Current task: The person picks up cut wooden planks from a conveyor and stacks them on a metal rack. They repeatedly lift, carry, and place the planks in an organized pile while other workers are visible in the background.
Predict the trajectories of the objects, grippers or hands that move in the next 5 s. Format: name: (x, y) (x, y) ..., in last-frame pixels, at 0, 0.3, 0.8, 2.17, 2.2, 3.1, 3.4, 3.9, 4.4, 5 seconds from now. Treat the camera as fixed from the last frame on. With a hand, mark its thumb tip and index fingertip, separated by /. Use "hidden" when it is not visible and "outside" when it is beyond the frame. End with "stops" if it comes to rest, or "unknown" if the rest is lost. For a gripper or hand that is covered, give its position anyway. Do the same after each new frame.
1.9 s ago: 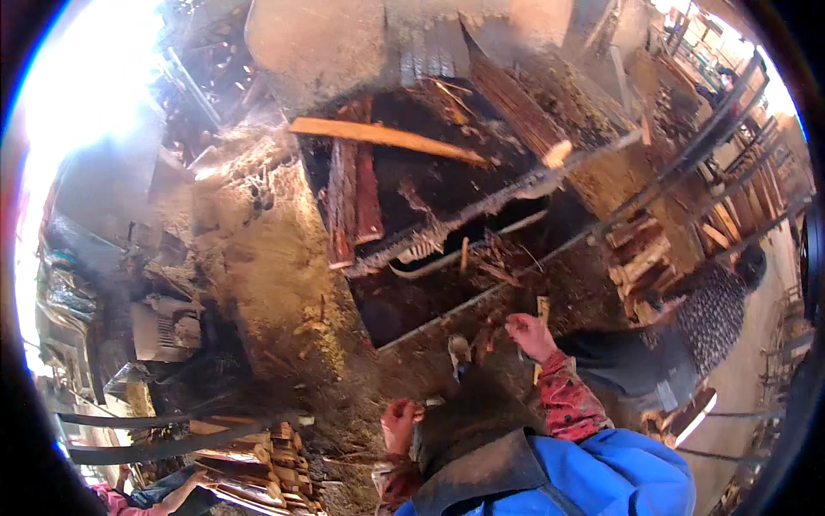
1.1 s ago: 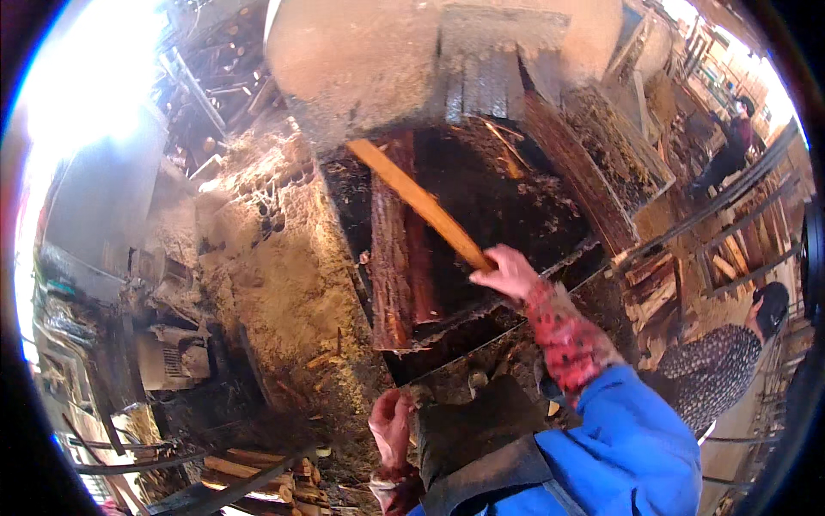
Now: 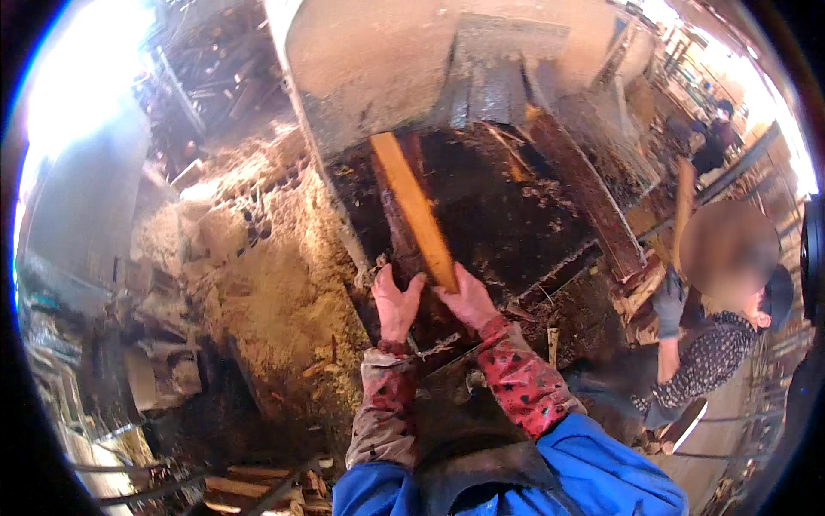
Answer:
bundle of bark-covered slabs: (405, 239) (400, 236) (414, 277) (420, 257) (419, 255) (440, 241) (443, 227) (441, 229) (451, 218) (449, 221)
orange-faced narrow plank: (415, 213) (415, 218) (433, 250) (464, 235) (464, 235) (464, 235) hidden hidden hidden hidden
reddish bark slab: hidden (610, 163) (610, 163) (487, 207) (490, 207) (478, 205) (474, 200) (469, 198) (477, 185) (482, 188)
dark slab with orange tip: hidden (509, 207) (509, 207) (509, 207) (509, 207) (469, 199) (464, 194) (461, 189) (461, 189) hidden
narrow dark bark slab: hidden hidden hidden hidden hidden (683, 244) (683, 244) (683, 244) (487, 192) (489, 203)
left hand: (417, 279)/(390, 266) (422, 272)/(397, 260) (441, 295)/(415, 289) (440, 277)/(404, 261) (441, 277)/(403, 261) (452, 269)/(412, 244) (442, 270)/(409, 251) (463, 261)/(413, 250) (465, 252)/(418, 240) (461, 253)/(416, 240)
right hand: (433, 290)/(447, 266) (428, 303)/(447, 273) (460, 345)/(474, 307) (499, 302)/(520, 265) (500, 301)/(521, 264) (484, 315)/(496, 276) (466, 317)/(489, 275) (491, 290)/(501, 262) (504, 278)/(509, 246) (502, 303)/(508, 276)

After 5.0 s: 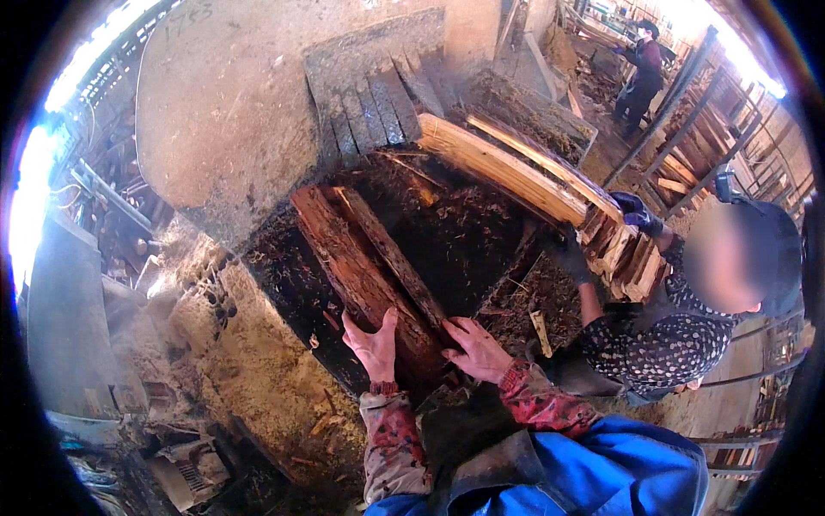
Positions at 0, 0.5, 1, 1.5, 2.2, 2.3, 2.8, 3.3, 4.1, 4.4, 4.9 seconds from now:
reddish bark slab: (366, 275) (367, 284) (364, 282) (363, 285) (359, 282) (358, 279) (348, 277) (348, 277) (352, 271) stops
narrow dark bark slab: (397, 262) (417, 281) (417, 281) (417, 281) hidden hidden hidden hidden hidden hidden hidden
thin bark-edged plank: (548, 165) (548, 165) (401, 233) (401, 277) (401, 277) (401, 277) hidden hidden hidden hidden hidden
pale-faced slab with orange tip: hidden hidden (455, 216) (462, 219) (445, 243) (425, 246) (385, 260) (383, 261) (381, 257) (379, 251) (373, 261)
right hand: (448, 352)/(447, 322) (466, 282)/(469, 253) (458, 283)/(468, 255) (488, 256)/(498, 226) (482, 298)/(479, 281) (461, 299)/(461, 273) (422, 309)/(423, 280) (423, 309)/(425, 280) (433, 299)/(431, 272) (438, 290)/(435, 267) (445, 310)/(439, 286)

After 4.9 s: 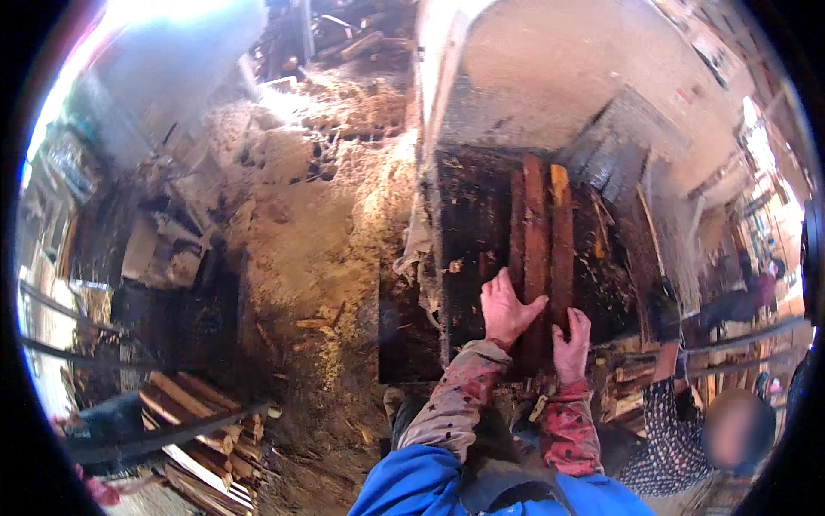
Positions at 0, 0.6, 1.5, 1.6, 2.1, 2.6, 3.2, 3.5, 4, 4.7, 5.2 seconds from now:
bundle of bark-covered slabs: (541, 258) (539, 261) (534, 274) (534, 272) (529, 274) (539, 272) (530, 270) (532, 276) stops
reddish bark slab: (534, 243) (528, 243) (519, 259) (520, 259) (520, 257) hidden hidden hidden hidden hidden hidden
pale-faced slab with orange tip: (562, 252) (568, 267) (568, 267) (568, 267) hidden hidden hidden hidden hidden hidden hidden
wide bark slab with pale wedge: hidden (613, 251) (588, 272) (589, 276) (581, 272) (553, 264) (538, 264) stops
rough bark slab: hidden hidden hidden hidden hidden (714, 348) (714, 348) (583, 257) (579, 259) (588, 277) (576, 282)
left hand: (541, 300)/(502, 268) (533, 301)/(502, 271) (522, 300)/(489, 269) (522, 300)/(488, 269) (522, 295)/(489, 267) stops
right hand: (557, 328)/(571, 309) (549, 344)/(565, 324) (582, 335)/(596, 329) (584, 335)/(594, 331) (575, 348)/(582, 340) (542, 344)/(559, 328) (546, 342)/(558, 327) (571, 324)/(588, 307) (560, 331)/(567, 321) (581, 334)/(594, 321) (566, 351)/(588, 333)

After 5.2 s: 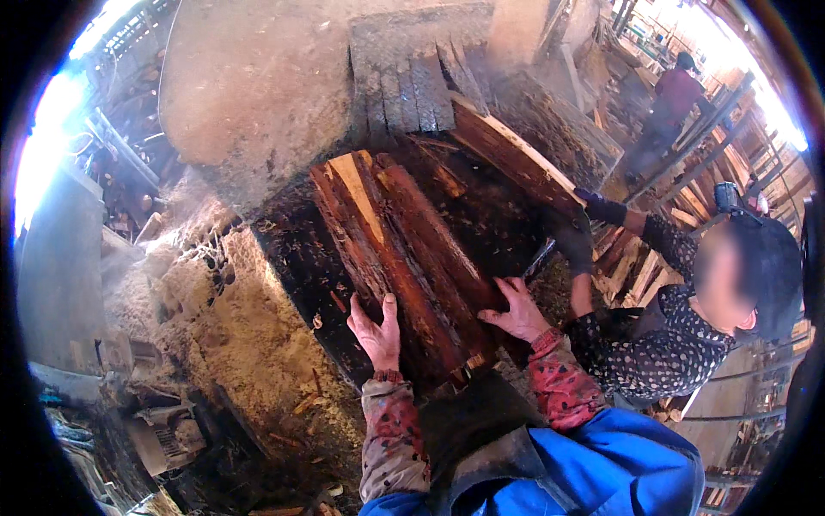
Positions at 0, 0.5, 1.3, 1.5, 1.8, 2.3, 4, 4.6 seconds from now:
rough bark slab: (445, 245) (451, 248) (402, 259) (402, 259) (402, 259) (402, 259) hidden hidden
slim pale-faced bark slab: (506, 191) (506, 191) (514, 189) (508, 199) (497, 237) (435, 258) (482, 242) hidden
left hand: (390, 297)/(353, 297) (387, 304)/(352, 302) (384, 310)/(350, 306) (383, 309)/(349, 306) (386, 309)/(352, 306) (389, 307)/(353, 304) (372, 310)/(347, 303) (379, 311)/(350, 301)
right hand: (484, 312)/(499, 277) (476, 307)/(487, 270) (544, 249)/(557, 221) (540, 272)/(548, 244) (537, 317)/(538, 301) (480, 297)/(480, 271) (457, 320)/(461, 300) (449, 336)/(453, 307)

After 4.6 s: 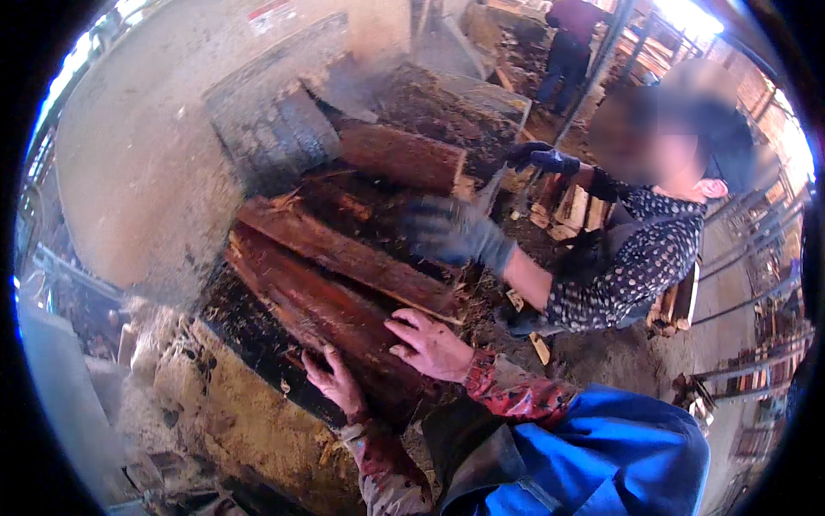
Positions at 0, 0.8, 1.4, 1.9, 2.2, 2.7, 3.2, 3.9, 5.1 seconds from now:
bundle of bark-covered slabs: (329, 316) (328, 311) (325, 309) (337, 308) (336, 307) (337, 302) (343, 317) (368, 367) (382, 388)
slab with tapered pale face: (351, 258) (333, 242) (330, 245) (330, 245) (330, 245) (314, 240) (322, 256) (357, 323) (355, 348)
narrow rough bark strip: hidden hidden (360, 197) (354, 237) (352, 238) (342, 236) (346, 250) (386, 307) (388, 345)
left hand: (329, 350)/(303, 350) (333, 343)/(302, 349) (333, 340)/(301, 348) (333, 340)/(303, 347) (331, 342)/(302, 349) (332, 343)/(302, 350) (344, 361)/(312, 362) (381, 441)/(374, 444) (361, 451)/(378, 426)
right hand: (396, 350)/(389, 322) (412, 308)/(408, 273) (408, 340)/(401, 314) (416, 282)/(421, 243) (408, 284)/(415, 245) (377, 283)/(381, 230) (392, 312)/(395, 259) (446, 337)/(442, 336) (432, 381)/(419, 365)

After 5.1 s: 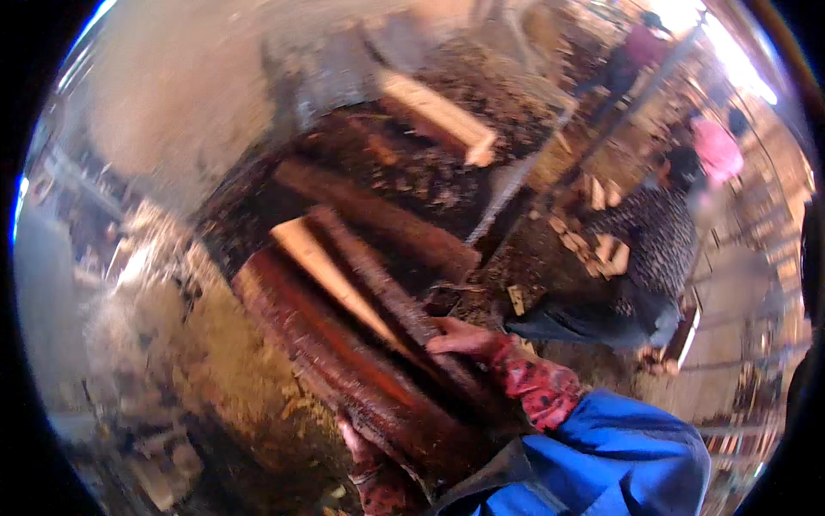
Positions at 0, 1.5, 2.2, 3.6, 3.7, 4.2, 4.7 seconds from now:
bundle of bark-covered slabs: (371, 346) (589, 405) (639, 470) (657, 494) (656, 496) outside outside
slab with tapered pale face: (355, 294) (615, 379) (674, 469) (672, 497) (671, 500) outside outside
narrow rough bark strip: (393, 297) (664, 431) (677, 503) (664, 513) (661, 514) outside outside
left hand: (332, 409)/(355, 386) (503, 473)/(503, 440) (606, 473)/(602, 460) (671, 472)/(654, 477) (672, 475)/(656, 481) (660, 507)/(645, 508) outside
right hand: (428, 348)/(415, 330) (600, 500)/(615, 447) outside/(626, 504) (654, 509)/(644, 508) (654, 510)/(642, 508) outside outside

